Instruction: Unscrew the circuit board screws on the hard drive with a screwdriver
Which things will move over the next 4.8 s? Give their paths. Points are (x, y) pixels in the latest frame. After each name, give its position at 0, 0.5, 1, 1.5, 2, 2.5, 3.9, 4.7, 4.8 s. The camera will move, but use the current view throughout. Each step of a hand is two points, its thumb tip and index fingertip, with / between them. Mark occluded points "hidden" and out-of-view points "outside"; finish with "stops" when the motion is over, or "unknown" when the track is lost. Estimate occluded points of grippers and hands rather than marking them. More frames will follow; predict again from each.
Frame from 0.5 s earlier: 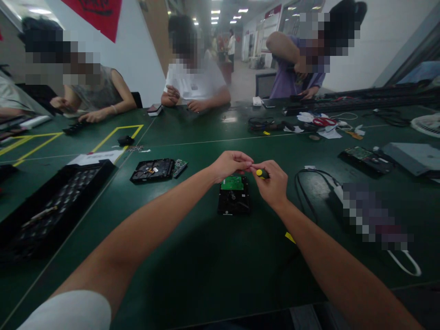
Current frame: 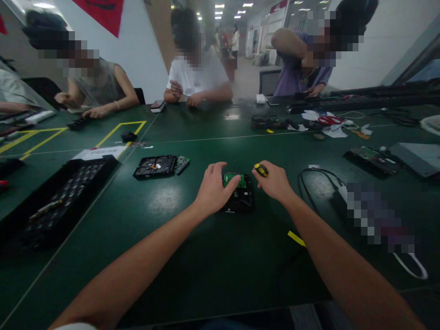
black hard drive with green circuit board: (238, 192) (239, 196) (238, 196) (230, 190) (228, 199) (228, 195) (227, 191) stops
yellow and black screwdriver: (263, 171) (256, 174) (255, 178) (255, 179) (257, 176) (254, 181) (250, 183) (247, 187) (247, 185)
left hand: (237, 177)/(229, 164) (254, 218)/(230, 182) (248, 218)/(229, 181) (227, 208)/(215, 175) (216, 218)/(218, 176) (214, 198)/(220, 183) (232, 215)/(238, 195) stops
right hand: (254, 171)/(255, 171) (248, 175)/(250, 176) (252, 179)/(250, 176) (249, 181)/(249, 178) (249, 180)/(250, 181) (246, 185)/(247, 186) (242, 185)/(245, 187) (239, 186)/(241, 188) (238, 187)/(241, 189)

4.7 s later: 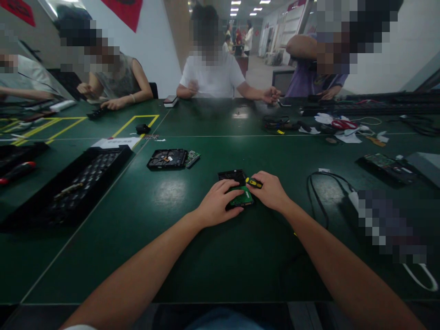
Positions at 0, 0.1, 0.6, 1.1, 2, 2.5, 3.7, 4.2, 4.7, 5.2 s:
yellow and black screwdriver: (256, 184) (256, 182) (256, 184) (257, 182) (257, 180) (261, 177) (265, 176) (273, 175) stops
right hand: (248, 183)/(251, 185) (248, 183)/(250, 185) (248, 183)/(250, 185) (250, 182)/(250, 183) (249, 181)/(251, 183) (251, 177)/(254, 180) (252, 182)/(254, 180) (262, 176)/(260, 173) (262, 175)/(261, 170) (264, 171)/(267, 168)

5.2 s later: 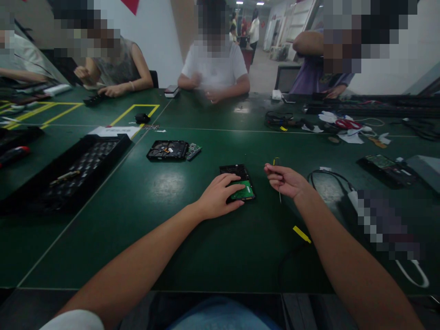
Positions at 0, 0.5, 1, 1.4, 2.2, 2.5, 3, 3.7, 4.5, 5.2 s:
yellow and black screwdriver: (278, 171) (279, 171) (277, 171) (275, 170) (263, 176) (261, 175) (257, 176) stops
right hand: (267, 167)/(269, 164) (269, 166)/(272, 164) (265, 167)/(265, 164) (263, 169)/(265, 166) (252, 184)/(255, 181) (250, 182)/(253, 179) (246, 181)/(247, 179) stops

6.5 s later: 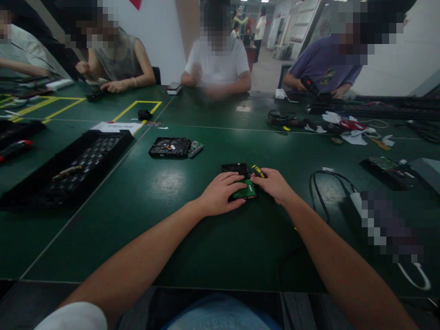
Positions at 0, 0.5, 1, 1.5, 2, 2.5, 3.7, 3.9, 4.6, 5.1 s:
yellow and black screwdriver: (260, 173) (259, 174) (259, 173) (259, 173) (260, 173) (260, 173) (259, 173) (259, 173) (286, 154) (272, 156)
right hand: (250, 177)/(251, 177) (249, 178)/(250, 177) (249, 178)/(250, 177) (249, 178)/(250, 177) (250, 178)/(251, 178) (249, 177)/(251, 177) (249, 177)/(252, 178) (249, 177)/(252, 178) (278, 158)/(291, 142) (269, 164)/(274, 141)

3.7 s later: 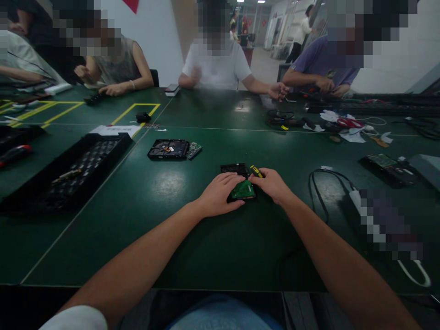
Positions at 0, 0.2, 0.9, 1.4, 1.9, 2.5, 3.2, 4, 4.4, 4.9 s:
yellow and black screwdriver: (258, 173) (258, 173) (284, 153) (270, 156) (264, 161) (264, 161) (262, 161) stops
left hand: (242, 203)/(247, 179) (242, 203)/(248, 183) (242, 202)/(246, 187) stops
right hand: (248, 177)/(251, 179) (248, 178)/(251, 178) (276, 158)/(288, 142) (268, 164)/(272, 141) (259, 168)/(273, 146) (259, 169)/(272, 147) (255, 170)/(268, 147) (259, 167)/(268, 146) (257, 167)/(266, 148) (251, 169)/(265, 149)

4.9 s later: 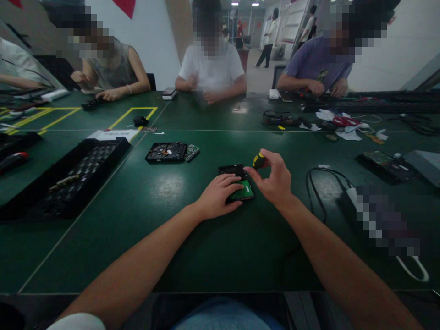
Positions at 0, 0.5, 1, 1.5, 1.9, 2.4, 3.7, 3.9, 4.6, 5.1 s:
black hard drive with green circuit board: (236, 183) (237, 183) (237, 183) (236, 182) (236, 182) (236, 183) (237, 174) stops
yellow and black screwdriver: (258, 162) (258, 162) (258, 160) (261, 158) (262, 160) (262, 161) (255, 146) (257, 144) (260, 142) (260, 145)
left hand: (240, 203)/(245, 189) (240, 203)/(245, 188) (240, 203)/(245, 189) (240, 203)/(244, 188) (240, 203)/(245, 188) (240, 203)/(244, 188) (244, 192)/(246, 177) stops
right hand: (248, 170)/(261, 150) (250, 167)/(260, 148) (254, 167)/(259, 146) (257, 165)/(264, 144) (257, 165)/(261, 150) (254, 165)/(265, 151) (253, 137)/(255, 140) (255, 137)/(257, 136) (260, 136)/(262, 138) (261, 141)/(262, 141)

